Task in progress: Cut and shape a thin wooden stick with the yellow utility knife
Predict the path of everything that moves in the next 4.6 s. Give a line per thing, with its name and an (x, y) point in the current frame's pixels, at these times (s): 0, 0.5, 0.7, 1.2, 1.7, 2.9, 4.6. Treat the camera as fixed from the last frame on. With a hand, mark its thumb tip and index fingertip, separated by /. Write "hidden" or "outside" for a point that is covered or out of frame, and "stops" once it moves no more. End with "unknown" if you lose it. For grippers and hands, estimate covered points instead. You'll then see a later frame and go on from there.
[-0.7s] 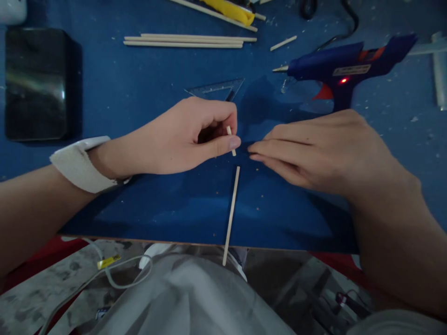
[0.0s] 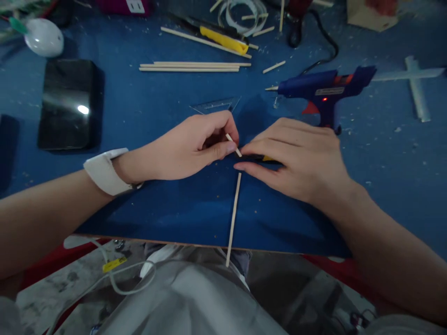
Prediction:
short wooden stick piece: (233, 145) (231, 149) (233, 147) hidden hidden (124, 75) (124, 75)
yellow utility knife: (272, 159) (285, 157) (283, 156) (293, 153) (302, 150) (303, 153) (301, 155)
left hand: (234, 145)/(230, 149) (235, 150)/(230, 156) (233, 149)/(233, 153) (155, 64)/(153, 56) unknown
right hand: (238, 160)/(238, 155) (236, 158)/(232, 159) (236, 152)/(233, 155) (236, 146)/(231, 152) (223, 169)/(219, 146) (232, 155)/(222, 158) (229, 159)/(221, 163)

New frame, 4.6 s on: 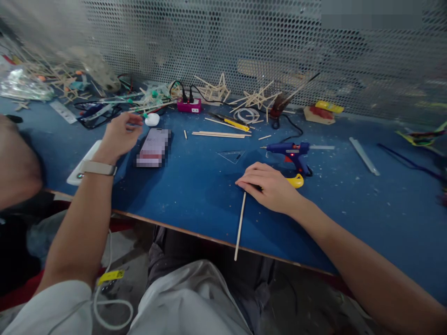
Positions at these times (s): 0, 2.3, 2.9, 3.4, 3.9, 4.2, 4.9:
long thin wooden stick: (240, 226) (240, 226) (240, 226) (240, 226) (243, 234) (218, 220) (258, 172)
yellow utility knife: (285, 184) (284, 183) (273, 182) stops
clear plastic set square: (233, 155) (233, 155) (233, 155) (233, 155) (234, 158) (230, 165) (232, 188)

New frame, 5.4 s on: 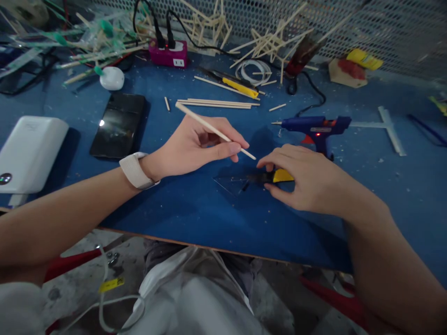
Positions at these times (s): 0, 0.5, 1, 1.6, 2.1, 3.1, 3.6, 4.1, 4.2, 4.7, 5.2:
long thin wooden stick: (216, 131) (216, 128) (229, 153) (234, 168) (235, 171) (300, 127) (298, 157) (241, 157) (237, 169) (237, 174) (240, 173)
yellow utility knife: (281, 175) (294, 154) (300, 172) (285, 169) (279, 175) (325, 164) (326, 169) (315, 179) (282, 181) (279, 187) (279, 180)
left hand: (252, 151)/(248, 150) (246, 137)/(237, 148) (224, 157)/(232, 152) (231, 163)/(235, 173) (231, 166)/(231, 179) (231, 121)/(235, 139) (249, 164)/(251, 168) (226, 163)/(233, 161) (227, 167)/(230, 169) (227, 170)/(225, 178) (226, 175)/(221, 184)
right hand: (265, 182)/(258, 172) (278, 150)/(268, 148) (262, 158)/(257, 153) (263, 164)/(251, 166) (256, 171)/(247, 174) (285, 148)/(281, 142) (273, 155)/(285, 151) (266, 168)/(254, 156) (260, 168)/(245, 167) (247, 184)/(249, 186) (254, 173)/(247, 178)

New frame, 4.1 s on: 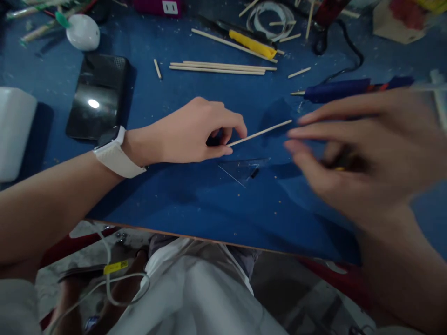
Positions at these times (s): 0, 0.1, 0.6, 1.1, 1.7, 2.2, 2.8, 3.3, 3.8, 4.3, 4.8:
long thin wooden stick: (250, 137) (245, 152) (245, 159) (250, 158) (255, 152) (242, 162) (246, 161) (245, 159) (245, 164) stops
yellow utility knife: (348, 164) (301, 166) (295, 174) (294, 166) (299, 161) (288, 168) (291, 167) (286, 164) (285, 169) stops
left hand: (231, 146)/(239, 143) (232, 151)/(236, 153) (232, 154)/(230, 163) (231, 160)/(224, 170) (234, 123)/(231, 133) (237, 129)/(225, 142) (230, 130)/(226, 143) (241, 133)/(234, 145) (241, 156)/(237, 166) (238, 165)/(239, 170) (238, 164)/(240, 172)
right hand: (280, 151)/(267, 135) (273, 151)/(255, 150) (256, 170)/(257, 172) (265, 157)/(255, 163) (275, 151)/(264, 156) (261, 159)/(256, 163) (263, 156)/(256, 159) (263, 157)/(253, 159) (262, 158)/(253, 163) (260, 161)/(252, 166) (259, 162)/(253, 167)

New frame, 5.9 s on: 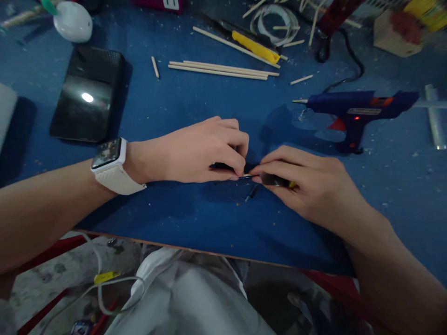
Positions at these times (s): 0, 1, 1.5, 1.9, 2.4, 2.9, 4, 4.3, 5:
long thin wooden stick: (245, 175) (244, 175) (244, 175) (243, 175) (242, 176) (248, 175) (256, 174) (256, 174) (252, 176)
yellow utility knife: (285, 183) (284, 184) (284, 184) (283, 184) (283, 184) (292, 173) (299, 177) (287, 176) (286, 179)
left hand: (240, 170)/(236, 179) (238, 170)/(232, 179) (238, 170)/(229, 178) (231, 173)/(218, 181) (228, 175)/(215, 179) (226, 173)/(216, 179) (229, 173)/(212, 173) stops
right hand: (258, 174)/(250, 178) (253, 177)/(248, 180) (253, 176)/(245, 178) (254, 176)/(248, 180) (252, 177)/(247, 179) (275, 170)/(262, 174) (268, 179)/(256, 174) (250, 185)/(252, 179) (248, 178)/(245, 179)

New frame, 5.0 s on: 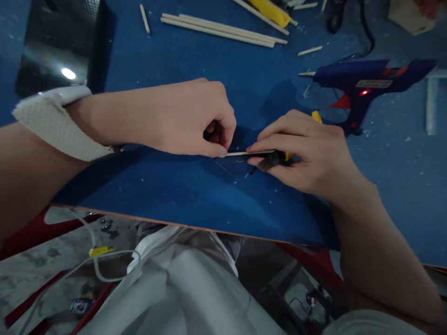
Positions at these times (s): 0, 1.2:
yellow utility knife: (286, 154) (288, 106)
right hand: (247, 155)/(244, 157) (254, 107)/(249, 114)

